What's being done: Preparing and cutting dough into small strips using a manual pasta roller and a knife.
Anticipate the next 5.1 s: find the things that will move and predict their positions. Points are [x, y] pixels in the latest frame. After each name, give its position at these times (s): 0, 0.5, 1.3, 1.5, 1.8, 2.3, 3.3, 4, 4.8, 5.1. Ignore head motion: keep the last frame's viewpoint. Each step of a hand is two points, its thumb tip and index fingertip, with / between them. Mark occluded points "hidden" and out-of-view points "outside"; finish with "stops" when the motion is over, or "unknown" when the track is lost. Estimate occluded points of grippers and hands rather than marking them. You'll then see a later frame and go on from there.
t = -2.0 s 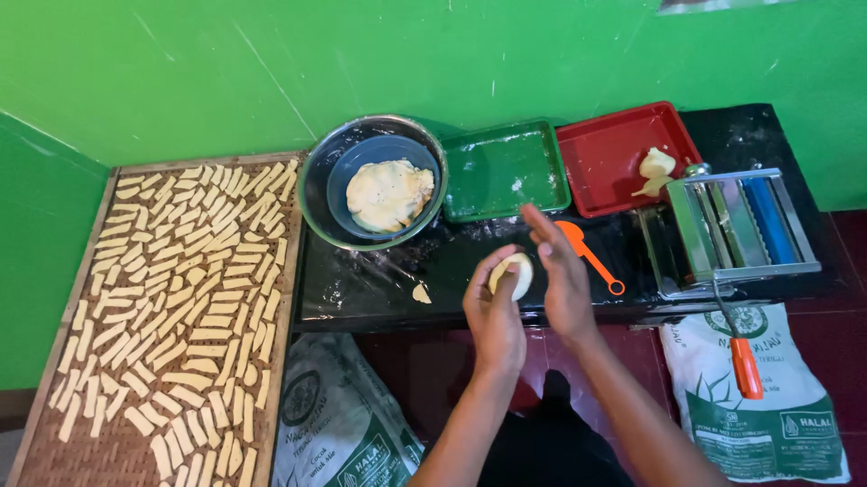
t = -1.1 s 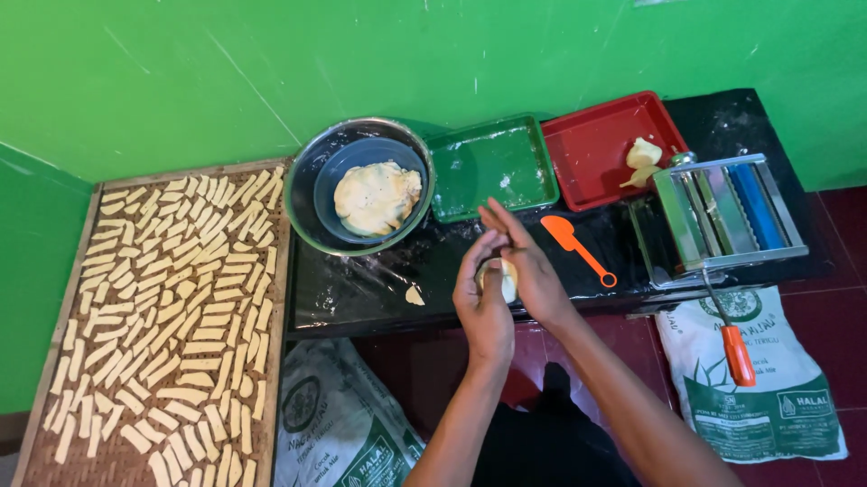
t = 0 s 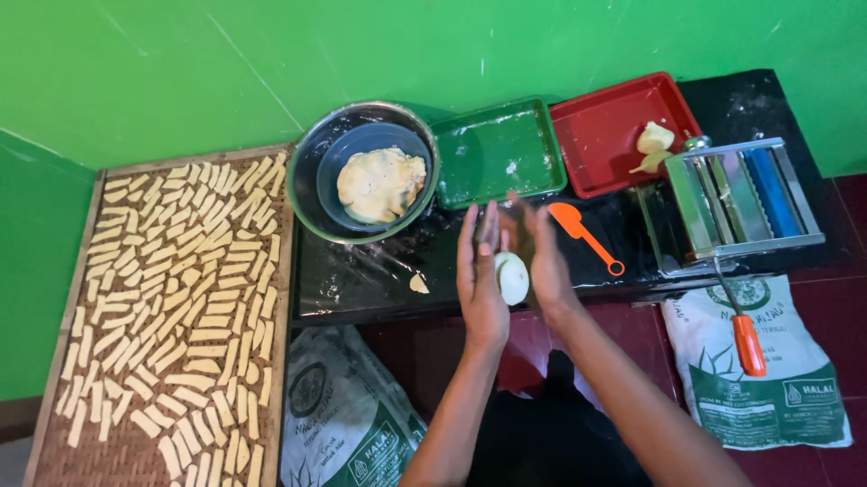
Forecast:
small piece of dough: [511, 277] [499, 271] [475, 288] [479, 289] [479, 287] [483, 283] [490, 274] [494, 264] [488, 266] [501, 254]
left hand: [484, 244]/[469, 206] [475, 226]/[486, 218] [429, 233]/[444, 192] [438, 224]/[459, 193] [447, 236]/[465, 198] [460, 238]/[477, 208] [438, 248]/[477, 216] [447, 247]/[486, 212] [415, 219]/[463, 189] [478, 235]/[486, 203]
right hand: [558, 203]/[510, 181] [523, 251]/[484, 191] [487, 299]/[461, 226] [496, 293]/[470, 235] [484, 298]/[474, 229] [455, 294]/[472, 237] [502, 257]/[483, 205] [526, 228]/[499, 187] [482, 277]/[480, 242] [537, 197]/[524, 167]

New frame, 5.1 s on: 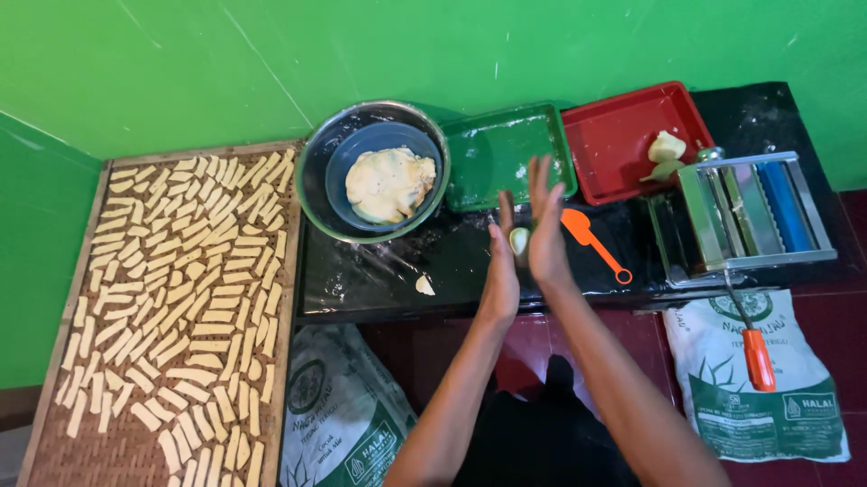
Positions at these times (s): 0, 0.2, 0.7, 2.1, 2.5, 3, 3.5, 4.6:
small piece of dough: [519, 242] [479, 271] [491, 256] [489, 259] [487, 264] [486, 258] [507, 255] [506, 247]
left hand: [496, 223]/[504, 192] [428, 199]/[447, 166] [446, 220]/[474, 192] [457, 234]/[487, 211] [433, 228]/[502, 194] [438, 224]/[480, 200] [465, 237]/[497, 205] [462, 232]/[504, 219]
right hand: [559, 185]/[545, 155] [506, 295]/[481, 239] [518, 247]/[499, 209] [497, 271]/[499, 245] [513, 239]/[507, 219] [520, 281]/[485, 235] [556, 206]/[524, 183] [602, 176]/[576, 143]

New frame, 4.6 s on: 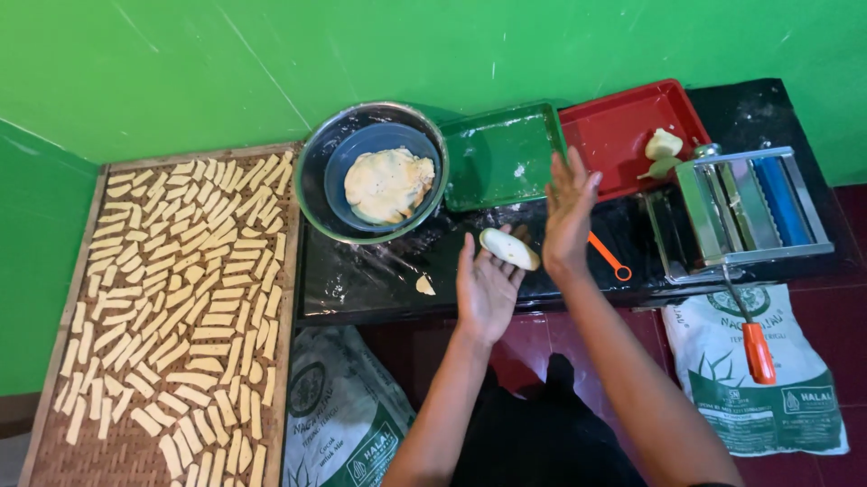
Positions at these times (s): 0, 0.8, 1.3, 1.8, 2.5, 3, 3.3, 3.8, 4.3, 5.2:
small piece of dough: [508, 249] [506, 251] [565, 250] [664, 241] [702, 212] [692, 215] [697, 215] [688, 210] [683, 210] [666, 213]
pasta roller crank with orange handle: [753, 338] [753, 338] [753, 338] [742, 339] [728, 340] [787, 329] [716, 326] [644, 324] [690, 329] [785, 316]
left hand: [463, 234]/[505, 221] [478, 226]/[501, 221] [553, 226]/[557, 219] [671, 250]/[637, 224] [711, 224]/[706, 193] [692, 229]/[701, 194] [702, 229]/[699, 182] [692, 228]/[693, 193] [687, 225]/[687, 197] [680, 229]/[641, 205]
right hand: [603, 177]/[576, 144] [509, 273]/[510, 252] [560, 273]/[567, 251] [677, 280]/[699, 239] [691, 361]/[681, 362] [743, 337]/[737, 342] [691, 337]/[690, 345] [621, 337]/[614, 342] [648, 343]/[648, 354] [751, 329]/[742, 334]

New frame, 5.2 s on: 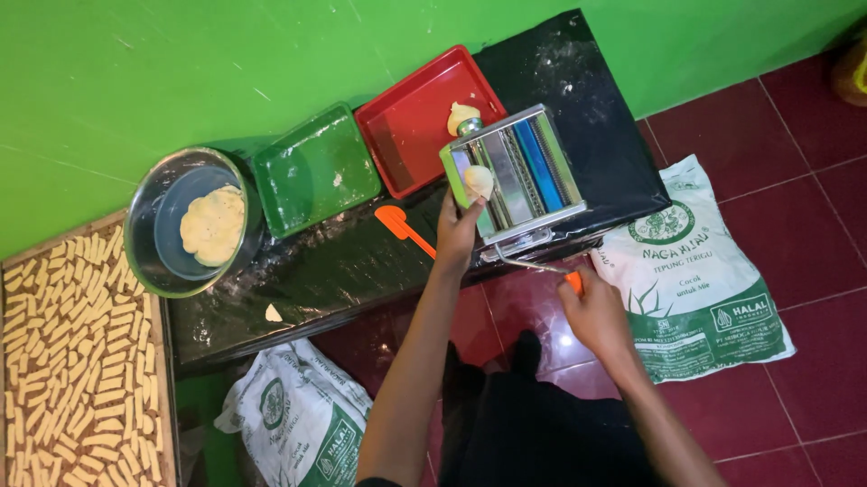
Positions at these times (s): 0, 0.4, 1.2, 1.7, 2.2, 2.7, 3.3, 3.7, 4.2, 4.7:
small piece of dough: [478, 181] [478, 183] [482, 183] [484, 181] [487, 177] [489, 178] stops
pasta roller crank with orange handle: [566, 277] [548, 278] [472, 308] [486, 310] [555, 284] [558, 272] [493, 294] [468, 304] [538, 288] [566, 267]
left hand: [487, 197]/[460, 178] [479, 198]/[461, 187] [480, 200]/[470, 188] [484, 197]/[472, 183] [485, 194]/[487, 192] [472, 172]/[486, 192] [473, 170]/[486, 189] [475, 168]/[487, 188] [481, 172]/[490, 188] [482, 167]/[491, 185]
right hand: [562, 289]/[566, 292] [545, 289]/[552, 291] [460, 328]/[463, 325] [479, 322]/[478, 326] [546, 293]/[559, 303] [558, 284]/[569, 283] [488, 304]/[497, 298] [459, 319]/[455, 331] [531, 297]/[539, 307] [565, 275]/[574, 273]

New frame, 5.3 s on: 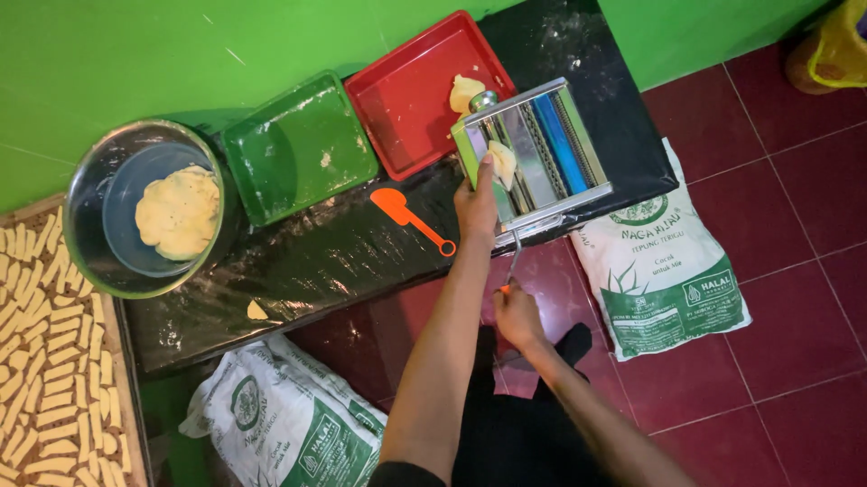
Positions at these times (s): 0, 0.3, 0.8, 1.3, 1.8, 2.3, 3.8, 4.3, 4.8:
pasta roller crank with orange handle: [508, 283] [485, 298] [525, 303] [596, 281] [570, 270] [517, 286] [596, 265] [527, 281] [493, 301]
right hand: [497, 294]/[504, 289] [475, 310]/[471, 313] [511, 312]/[517, 331] [592, 290]/[593, 297] [564, 278]/[573, 272] [502, 299]/[507, 302] [590, 268]/[592, 273] [514, 292]/[522, 288] [475, 308]/[472, 317]

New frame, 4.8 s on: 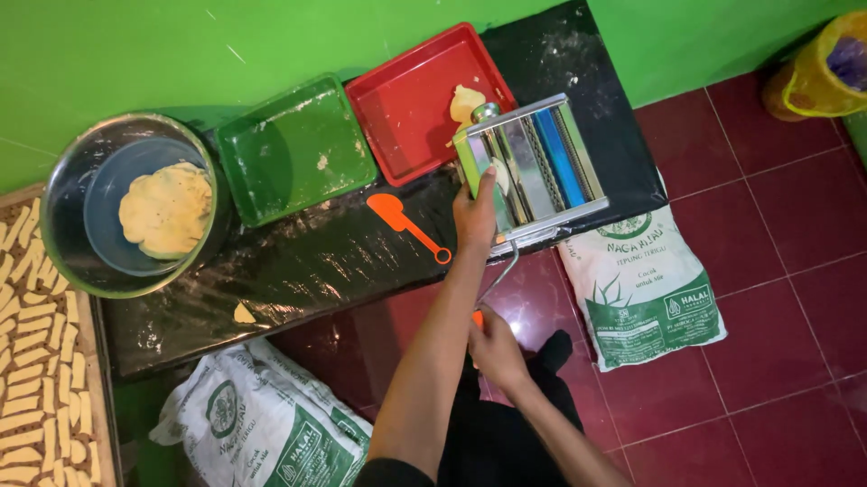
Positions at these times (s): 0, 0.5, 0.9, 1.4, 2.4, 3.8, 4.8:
small piece of dough: [501, 176] [508, 177] [503, 180] [496, 183] hidden [452, 195] [391, 209]
pasta roller crank with orange handle: [481, 308] [535, 306] [582, 292] [562, 285] [470, 316] [580, 285] [581, 290]
left hand: [494, 171]/[493, 184] [500, 168]/[496, 178] [483, 160]/[481, 174] [466, 169]/[472, 171] [435, 161]/[477, 158] [460, 193]/[460, 183] [396, 202]/[386, 187]
right hand: [464, 316]/[459, 324] [521, 317]/[529, 325] [573, 303]/[578, 313] [556, 294]/[563, 289] [462, 339]/[462, 333] [573, 299]/[573, 305] [573, 296]/[570, 298]

